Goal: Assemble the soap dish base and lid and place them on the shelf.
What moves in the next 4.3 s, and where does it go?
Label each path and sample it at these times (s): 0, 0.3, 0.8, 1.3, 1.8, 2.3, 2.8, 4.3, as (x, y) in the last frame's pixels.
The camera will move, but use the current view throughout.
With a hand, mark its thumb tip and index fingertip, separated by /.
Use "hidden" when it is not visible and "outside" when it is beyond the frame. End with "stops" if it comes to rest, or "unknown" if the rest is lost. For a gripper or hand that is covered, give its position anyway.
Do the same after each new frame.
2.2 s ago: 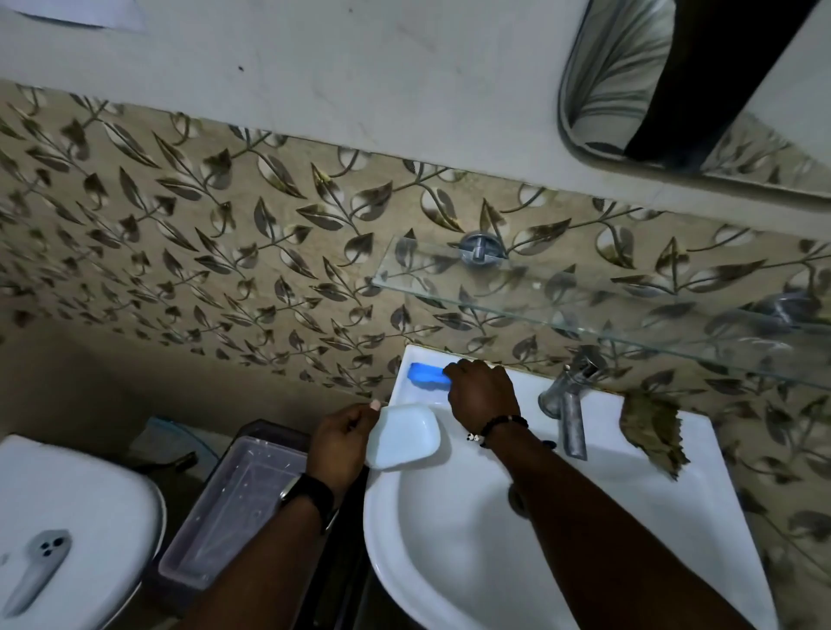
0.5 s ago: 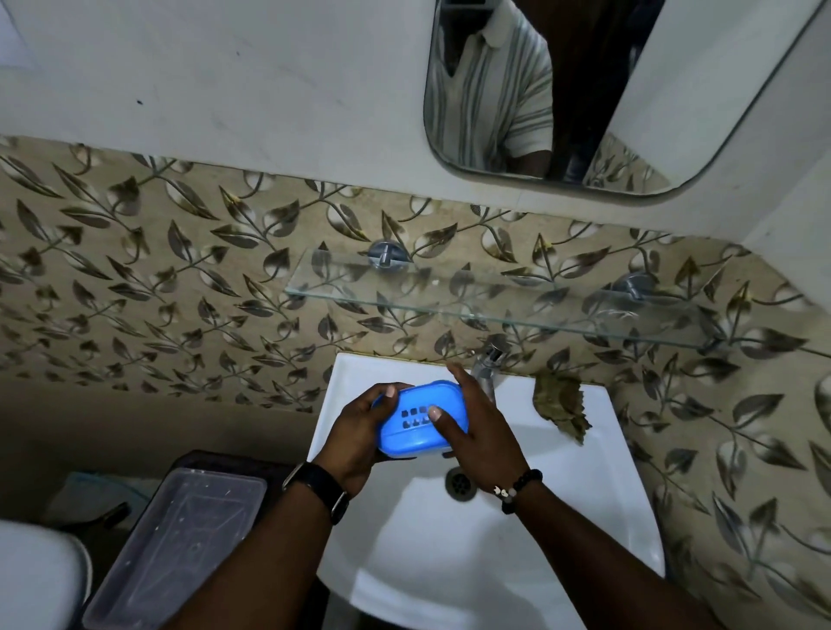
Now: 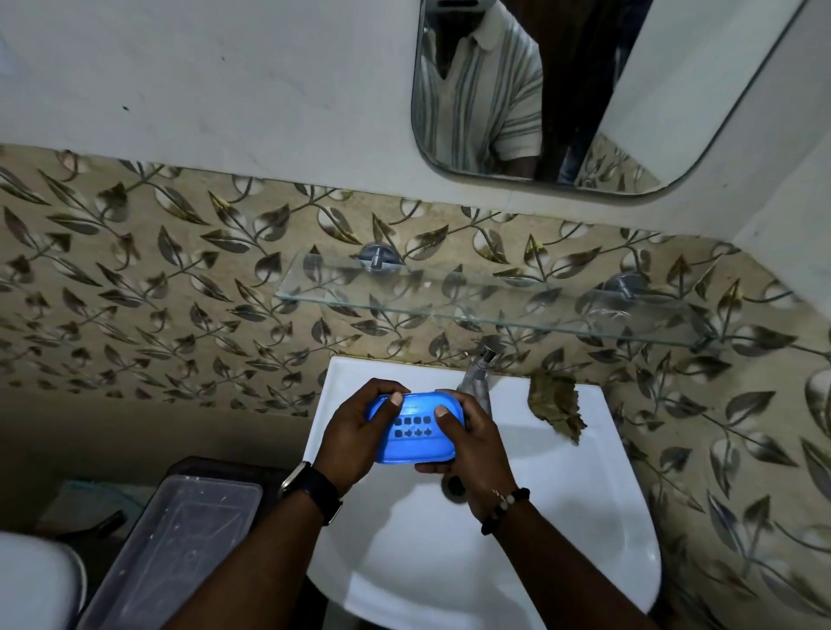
blue soap dish base: (417, 427) (416, 433) (410, 429) (385, 429) (388, 425) (394, 425) (412, 419) (470, 342)
white soap dish lid with yellow pattern: hidden hidden (413, 406) (395, 398) (399, 392) (394, 388) (414, 384) (477, 296)
left hand: (396, 393)/(406, 395) (394, 397)/(403, 399) (367, 379)/(407, 397) (326, 374)/(383, 370) (336, 365)/(383, 360) (345, 355)/(403, 364) (386, 339)/(405, 356) (430, 267)/(443, 277)
right hand: (439, 407)/(434, 397) (434, 412)/(439, 395) (404, 435)/(410, 387) (404, 417)/(406, 387) (409, 413)/(416, 384) (403, 435)/(411, 384) (447, 421)/(430, 374) (482, 346)/(512, 276)

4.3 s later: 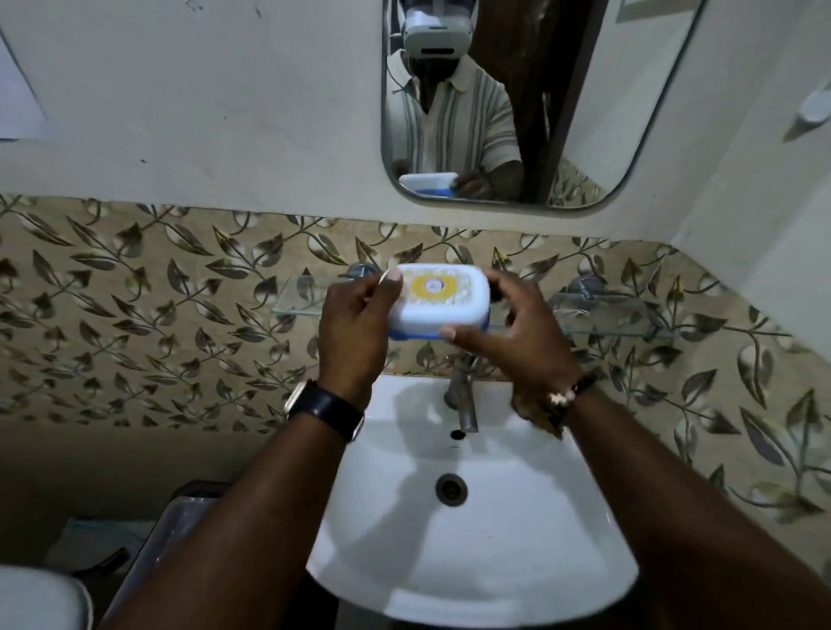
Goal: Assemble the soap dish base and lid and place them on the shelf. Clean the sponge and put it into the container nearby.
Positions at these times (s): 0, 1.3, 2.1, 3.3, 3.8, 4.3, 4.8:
blue soap dish base: (434, 333) (471, 305) stops
white soap dish lid with yellow pattern: (436, 294) (471, 281) stops
olive-green sponge cloth: hidden hidden (538, 392) (566, 412) (508, 419) (496, 409) (477, 430)
left hand: (395, 271)/(408, 281) (474, 294)/(442, 282) (526, 444)/(522, 426) (535, 396)/(535, 411) (472, 363)/(474, 379) (463, 393)/(465, 376) (462, 376)/(473, 395)
right hand: (443, 334)/(467, 277) (481, 311)/(493, 281) (534, 402)/(534, 413) (578, 374)/(574, 370) (566, 416)/(566, 413) (543, 401)/(543, 383) (511, 408)/(509, 339)

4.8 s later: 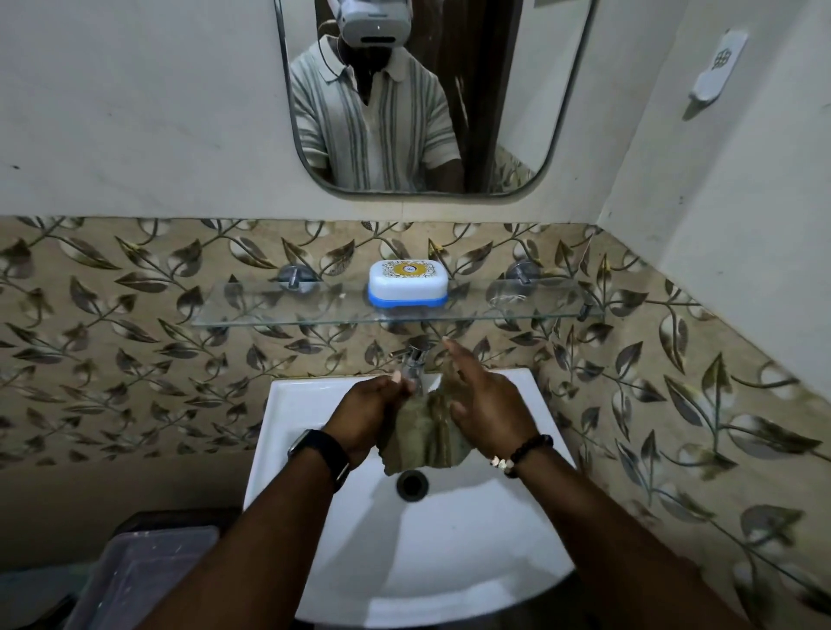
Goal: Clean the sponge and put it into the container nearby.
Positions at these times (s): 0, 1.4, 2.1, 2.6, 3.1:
olive-green sponge cloth: (423, 426) (340, 384) (38, 538) (119, 579) (109, 576)
left hand: (404, 373)/(416, 391) (309, 368)/(293, 365) outside (101, 614)/(95, 608) (97, 605)/(92, 599)
right hand: (455, 401)/(447, 331) (344, 349)/(349, 347) (44, 498)/(59, 474) (127, 538)/(122, 534) (140, 593)/(133, 578)

